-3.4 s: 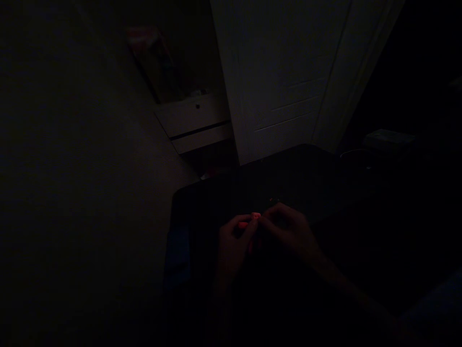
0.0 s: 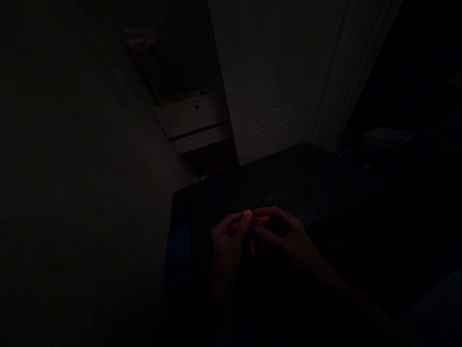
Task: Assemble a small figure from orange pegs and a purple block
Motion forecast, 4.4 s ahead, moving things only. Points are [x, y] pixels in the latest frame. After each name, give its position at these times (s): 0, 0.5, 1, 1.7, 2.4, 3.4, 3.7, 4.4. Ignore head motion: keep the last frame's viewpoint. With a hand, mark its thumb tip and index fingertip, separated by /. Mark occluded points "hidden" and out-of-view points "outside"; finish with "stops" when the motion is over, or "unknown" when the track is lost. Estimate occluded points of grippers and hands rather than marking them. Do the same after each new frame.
left hand: [249, 213]/[250, 216] [247, 213]/[249, 215] [248, 215]/[250, 220] [252, 217]/[251, 218] [251, 217]/[251, 217] [243, 214]/[249, 211] [241, 218]/[247, 214] [239, 215]/[244, 203]
right hand: [255, 227]/[254, 215] [255, 227]/[254, 215] [255, 231]/[253, 218] [255, 230]/[253, 215] [255, 230]/[253, 214] [256, 232]/[255, 214] [257, 237]/[255, 216] [256, 239]/[254, 214]

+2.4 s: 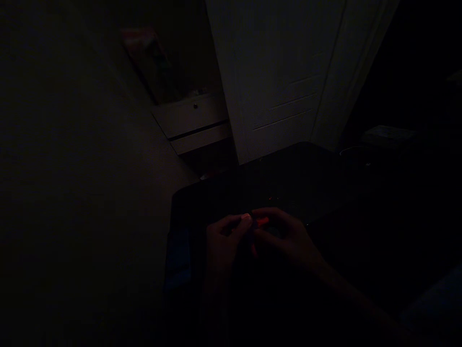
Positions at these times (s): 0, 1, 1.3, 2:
left hand: [251, 217]/[250, 217] [242, 214]/[249, 211] [241, 219]/[247, 214] [239, 216]/[243, 203]
right hand: [255, 230]/[253, 214] [256, 232]/[254, 214] [257, 237]/[255, 216] [256, 240]/[254, 215]

